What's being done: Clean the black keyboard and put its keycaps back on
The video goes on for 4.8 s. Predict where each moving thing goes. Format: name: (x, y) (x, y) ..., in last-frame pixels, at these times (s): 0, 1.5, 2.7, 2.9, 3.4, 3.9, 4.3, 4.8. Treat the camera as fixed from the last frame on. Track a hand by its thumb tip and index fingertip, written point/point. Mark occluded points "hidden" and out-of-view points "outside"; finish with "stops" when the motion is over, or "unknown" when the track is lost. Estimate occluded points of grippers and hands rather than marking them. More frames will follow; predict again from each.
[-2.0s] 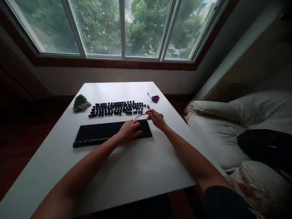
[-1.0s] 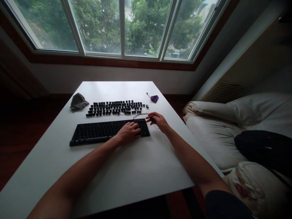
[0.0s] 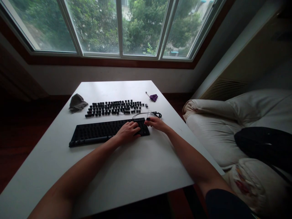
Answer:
wire keycap puller: (148, 119) (149, 126) (157, 115) (154, 112) (150, 107) (149, 107) (148, 107) (148, 110)
long black keycap: hidden (147, 130) (150, 123) (147, 119) (147, 110) (147, 111) (146, 111) (142, 112)
right hand: (146, 122)/(145, 124) (147, 130)/(146, 129) (153, 119)/(152, 117) (152, 115)/(151, 114) (146, 107)/(146, 107) (146, 108)/(145, 108) stops

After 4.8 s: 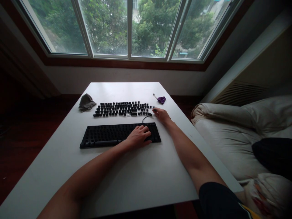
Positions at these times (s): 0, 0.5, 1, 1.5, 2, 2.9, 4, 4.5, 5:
wire keycap puller: (156, 113) (155, 113) (153, 114) (157, 112) (158, 111) (158, 109) (129, 118) (128, 126) (129, 124)
black keyboard: (121, 134) (121, 134) (121, 135) (121, 136) (122, 136) (122, 134) (129, 133) (130, 135) (131, 135)
left hand: (151, 142)/(150, 136) (151, 142)/(150, 136) (151, 142)/(150, 136) (152, 144)/(151, 139) (152, 144)/(152, 139) (153, 141)/(152, 136) (112, 129)/(114, 124) (103, 125)/(105, 125) (103, 125)/(105, 126)
right hand: (154, 111)/(152, 111) (156, 111)/(154, 110) (150, 117)/(149, 113) (154, 112)/(154, 115) (154, 113)/(157, 112) (156, 109)/(158, 110) (129, 116)/(128, 117) (127, 128)/(126, 125) (126, 127)/(126, 124)

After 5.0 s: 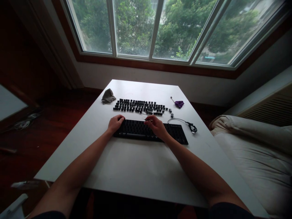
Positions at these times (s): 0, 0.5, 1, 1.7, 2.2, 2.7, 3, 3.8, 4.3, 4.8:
wire keycap puller: (149, 120) (137, 124) (121, 119) (119, 122) (117, 127) (117, 126) (120, 126) (124, 120) (127, 119) (127, 118)
left hand: (123, 118)/(124, 119) (125, 121)/(128, 119) (122, 122)/(125, 121) (118, 122)/(123, 120) (119, 124)/(123, 121) (119, 124)/(123, 121) (120, 122)/(123, 121) (120, 123)/(125, 120) (120, 121)/(122, 120) (123, 123)/(123, 120)
right hand: (146, 122)/(146, 120) (136, 125)/(134, 125) (119, 120)/(122, 122) (116, 123)/(118, 124) (113, 130)/(115, 130) (115, 129)/(115, 130) (115, 128)/(118, 128) (120, 122)/(121, 122) (126, 116)/(127, 117) (127, 116)/(128, 116)

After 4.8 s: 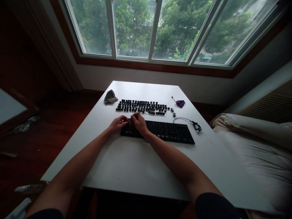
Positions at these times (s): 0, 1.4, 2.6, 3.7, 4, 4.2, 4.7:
wire keycap puller: (132, 119) (134, 118) (136, 118) (137, 115) (135, 116) (134, 117) (129, 118)
small black keycap: (129, 120) (129, 121) (116, 115) stops
left hand: (128, 123)/(128, 120) (127, 123)/(131, 121) (117, 116)/(118, 114) (118, 113)/(120, 112) (121, 117)/(123, 117) (122, 119)/(124, 119) (124, 125)/(127, 125)
right hand: (132, 116)/(133, 117) (134, 119)/(134, 118) (132, 119)/(132, 119) (138, 111)/(136, 116) unknown

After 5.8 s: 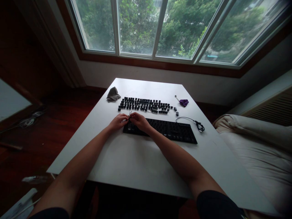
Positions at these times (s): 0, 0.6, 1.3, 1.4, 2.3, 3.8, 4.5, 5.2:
wire keycap puller: (130, 116) (131, 118) (129, 123) (130, 123) (130, 122) (135, 118) (136, 118) (138, 117)
right hand: (130, 120)/(130, 118) (130, 120)/(130, 118) (131, 128)/(128, 127) (131, 128)/(128, 126) (129, 126)/(130, 126) (134, 117)/(135, 117) (134, 117)/(135, 118) (136, 115)/(136, 116)

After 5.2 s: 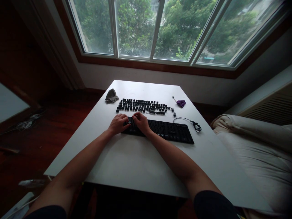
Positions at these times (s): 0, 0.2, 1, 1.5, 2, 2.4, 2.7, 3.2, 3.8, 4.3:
wire keycap puller: (135, 118) (135, 118) (137, 117) (139, 116) (139, 116) (139, 116) (139, 116) (138, 115) (132, 119) (129, 118)
small black keycap: (129, 122) (129, 122) (126, 122) (126, 120) (125, 120) (121, 112) stops
left hand: (130, 125)/(128, 123) (130, 125)/(128, 123) (128, 123)/(125, 124) (126, 122)/(128, 120) (126, 122)/(127, 121) (121, 113)/(122, 111) (122, 112)/(123, 110) (122, 112)/(123, 110) (125, 118)/(126, 119) (127, 122)/(129, 121)

